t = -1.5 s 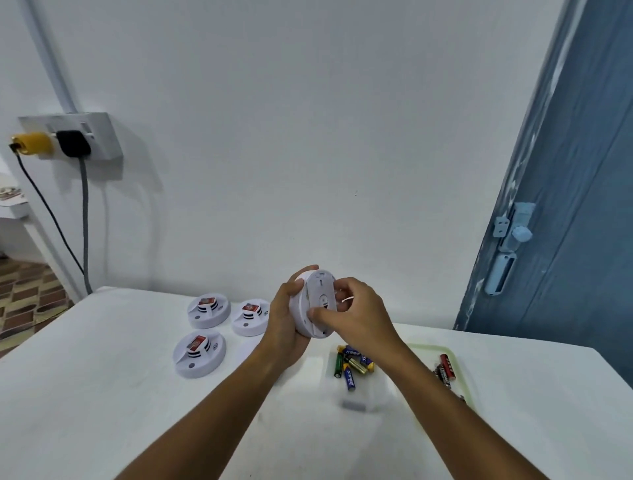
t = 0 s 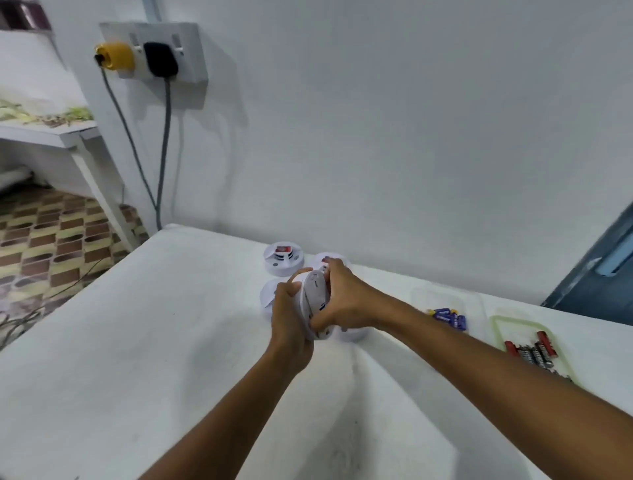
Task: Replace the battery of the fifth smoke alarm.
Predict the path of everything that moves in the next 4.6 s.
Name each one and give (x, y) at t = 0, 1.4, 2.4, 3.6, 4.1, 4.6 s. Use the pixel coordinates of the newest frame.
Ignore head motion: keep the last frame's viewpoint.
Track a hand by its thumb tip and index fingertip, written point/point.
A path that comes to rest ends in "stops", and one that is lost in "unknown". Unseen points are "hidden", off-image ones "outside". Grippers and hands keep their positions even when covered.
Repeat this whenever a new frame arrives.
round white smoke alarm: (311, 304) (210, 306) (211, 308) (216, 295) (197, 300) (350, 284)
white mounting plate: (318, 300) (226, 300) (226, 305) (259, 294) (259, 373) (238, 368)
blue and yellow battery: hidden hidden hidden (219, 307) (198, 313) (363, 301)
blue and yellow battery: hidden hidden hidden (224, 301) (203, 306) (355, 292)
left hand: (298, 282)/(322, 282) (198, 294)/(213, 279) (194, 295)/(212, 278) (197, 278)/(220, 267) (176, 285)/(205, 269) (334, 261)/(363, 253)
right hand: (309, 329)/(319, 279) (215, 324)/(221, 287) (217, 322)/(220, 285) (250, 285)/(252, 282) (244, 359)/(258, 342) (391, 298)/(396, 296)

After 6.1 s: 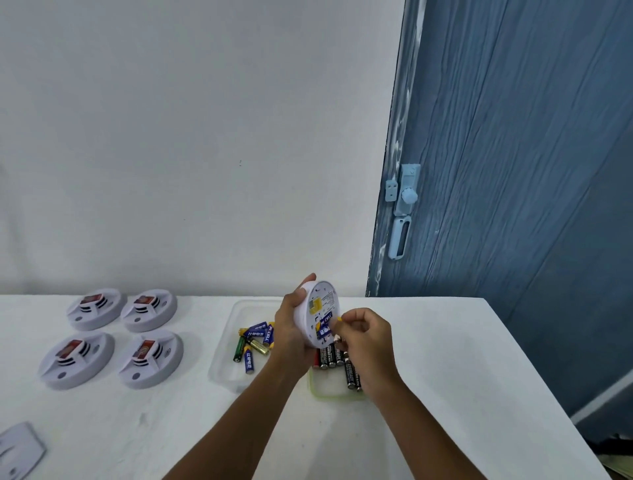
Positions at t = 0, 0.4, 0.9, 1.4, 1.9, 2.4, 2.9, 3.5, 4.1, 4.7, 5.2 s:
round white smoke alarm: (318, 314) (284, 306) (285, 311) (289, 307) (298, 303) (298, 307) (295, 306) (268, 314) (187, 322) (170, 317) (174, 310)
blue and yellow battery: (325, 330) (335, 349) (333, 378) stops
blue and yellow battery: (322, 320) (291, 313) (292, 317) (298, 315) (309, 311) (313, 315) (323, 301) (337, 377) stops
blue and yellow battery: hidden hidden hidden hidden hidden hidden hidden hidden (246, 333) (226, 317) (199, 313)
left hand: (304, 292)/(319, 278) (271, 283)/(285, 271) (266, 288)/(288, 279) (273, 286)/(295, 277) (288, 279)/(306, 272) (290, 284)/(307, 277) (286, 279)/(301, 284) (252, 286)/(273, 286) (165, 298)/(195, 290) (147, 293)/(179, 287) (148, 288)/(184, 276)
right hand: (330, 322)/(339, 323) (343, 342)/(346, 338) (325, 315)/(319, 313) (293, 318)/(298, 302) (300, 317)/(305, 302) (301, 319)/(307, 311) (317, 301)/(315, 290) (338, 334)/(334, 333) (267, 330)/(251, 332) (226, 332)/(226, 305) (193, 316)/(208, 304)

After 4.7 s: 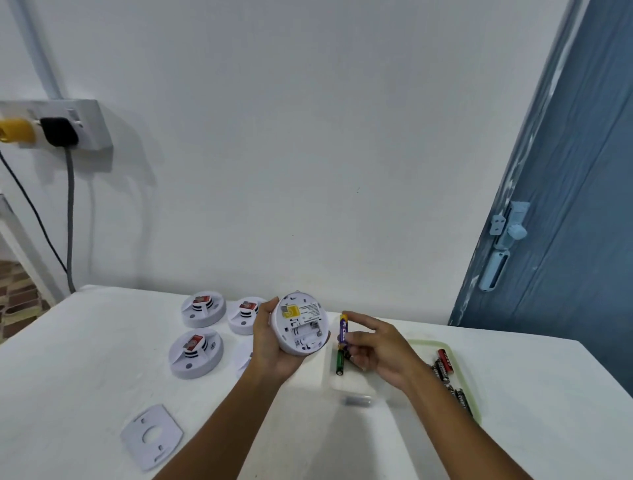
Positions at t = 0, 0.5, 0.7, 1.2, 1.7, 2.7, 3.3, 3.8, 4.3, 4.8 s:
round white smoke alarm: (300, 324) (305, 318) (308, 316) (302, 310) (300, 317) (301, 317) (305, 312) (312, 312) stops
blue and yellow battery: (343, 330) (333, 322) (322, 328) (312, 324) (308, 332) (311, 330) (316, 329) (321, 328) (317, 332) (315, 332)
blue and yellow battery: hidden hidden hidden hidden (353, 345) (335, 310) (316, 317) (318, 317) (313, 323) (312, 322)
left hand: (283, 299)/(306, 297) (288, 295)/(311, 287) (293, 294)/(315, 284) (283, 288)/(307, 279) (283, 294)/(303, 287) (284, 295)/(304, 292) (295, 290)/(309, 285) (293, 289)/(317, 279) (292, 289)/(319, 284) (294, 291)/(320, 286)
right hand: (345, 343)/(341, 318) (329, 325)/(339, 315) (321, 319)/(334, 316) (339, 331)/(326, 309) (384, 321)/(365, 309) (342, 307)/(344, 302) (311, 329)/(309, 320) (302, 324)/(331, 294) (317, 315)/(325, 293) (319, 310)/(326, 304)

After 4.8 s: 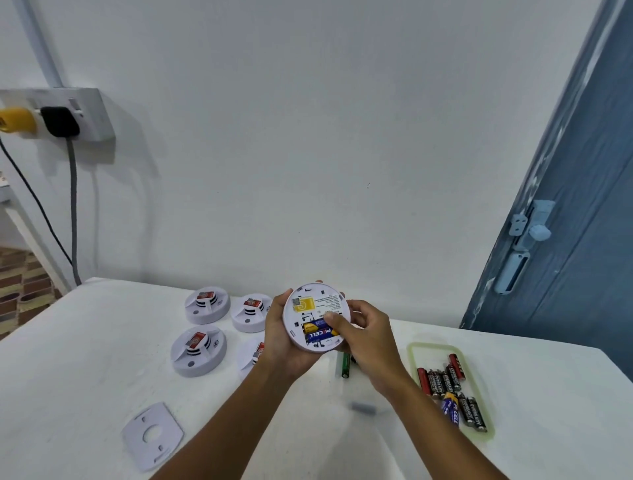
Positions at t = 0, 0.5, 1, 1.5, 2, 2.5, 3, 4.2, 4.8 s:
round white smoke alarm: (316, 317) (317, 320) (316, 322) (314, 321) (308, 323) (126, 366) (50, 402) (94, 366) (85, 385)
white mounting plate: (152, 435) (152, 435) (152, 435) (152, 435) (152, 435) (152, 435) (146, 445) (99, 363) (86, 381)
blue and yellow battery: (320, 336) (321, 338) (319, 341) (316, 340) (309, 342) (139, 381) (62, 415) hidden hidden
blue and yellow battery: (318, 326) (317, 328) (317, 331) (315, 330) (309, 332) (124, 374) (38, 411) hidden hidden
left hand: (298, 292)/(326, 287) (299, 294)/(329, 290) (300, 296)/(330, 295) (297, 296)/(327, 293) (289, 296)/(320, 294) (97, 347)/(136, 328) (13, 390)/(75, 358) (67, 340)/(103, 329) (53, 364)/(90, 351)
right hand: (325, 312)/(332, 306) (321, 319)/(330, 313) (320, 321)/(329, 316) (319, 328)/(325, 316) (314, 335)/(320, 317) (180, 402)/(190, 393) (123, 477)/(158, 414) (70, 378)/(104, 320) (59, 402)/(80, 353)

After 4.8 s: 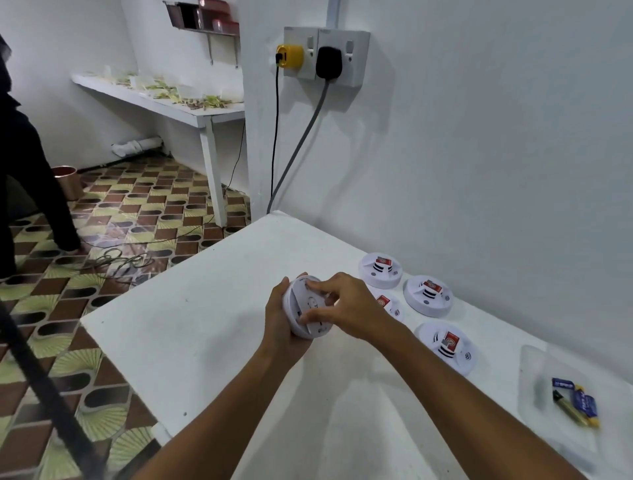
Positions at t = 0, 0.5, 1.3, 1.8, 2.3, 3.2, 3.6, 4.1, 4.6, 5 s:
round white smoke alarm: (306, 307) (298, 305) (279, 283) (272, 283) (276, 282) (279, 285) (278, 286) (282, 286) (284, 286) (287, 285)
white mounting plate: (313, 305) (304, 304) (284, 282) (277, 281) (281, 279) (285, 282) (284, 283) (289, 284) (292, 284) (294, 284)
left hand: (286, 280)/(314, 279) (283, 281)/(306, 278) (263, 272)/(279, 260) (263, 273)/(276, 261) (263, 271)/(278, 262) (270, 267)/(281, 259) (268, 271)/(282, 258) (273, 271)/(286, 260) (275, 270)/(288, 259) (277, 270)/(292, 259)
right hand: (299, 315)/(307, 278) (294, 317)/(296, 280) (279, 285)/(280, 274) (267, 280)/(285, 264) (267, 277)/(287, 266) (269, 288)/(285, 266) (273, 289)/(288, 271) (277, 289)/(293, 273) (279, 285)/(296, 273) (279, 285)/(299, 276)

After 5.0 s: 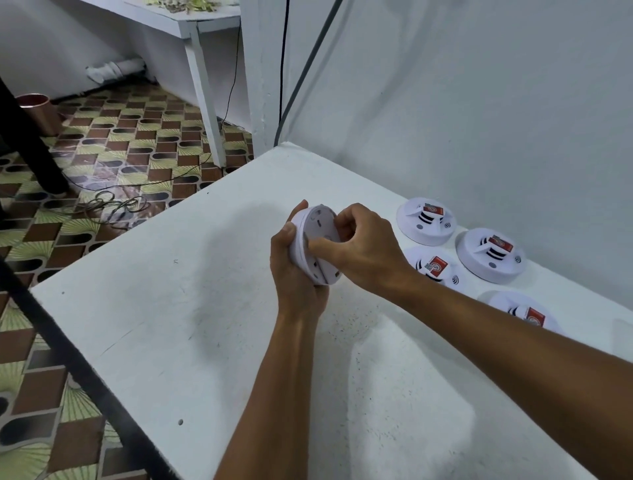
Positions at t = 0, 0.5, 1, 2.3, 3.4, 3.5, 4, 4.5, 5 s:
round white smoke alarm: (315, 244) (314, 240) (316, 240) outside outside outside outside outside outside
left hand: (302, 225)/(317, 206) (283, 225)/(313, 205) (283, 227)/(313, 204) outside (627, 339)/outside (627, 340)/outside (623, 337)/outside (619, 339)/(626, 315) (618, 344)/(623, 320)
right hand: (302, 245)/(329, 231) (343, 275)/(349, 237) (308, 250)/(340, 223) outside outside outside outside outside outside

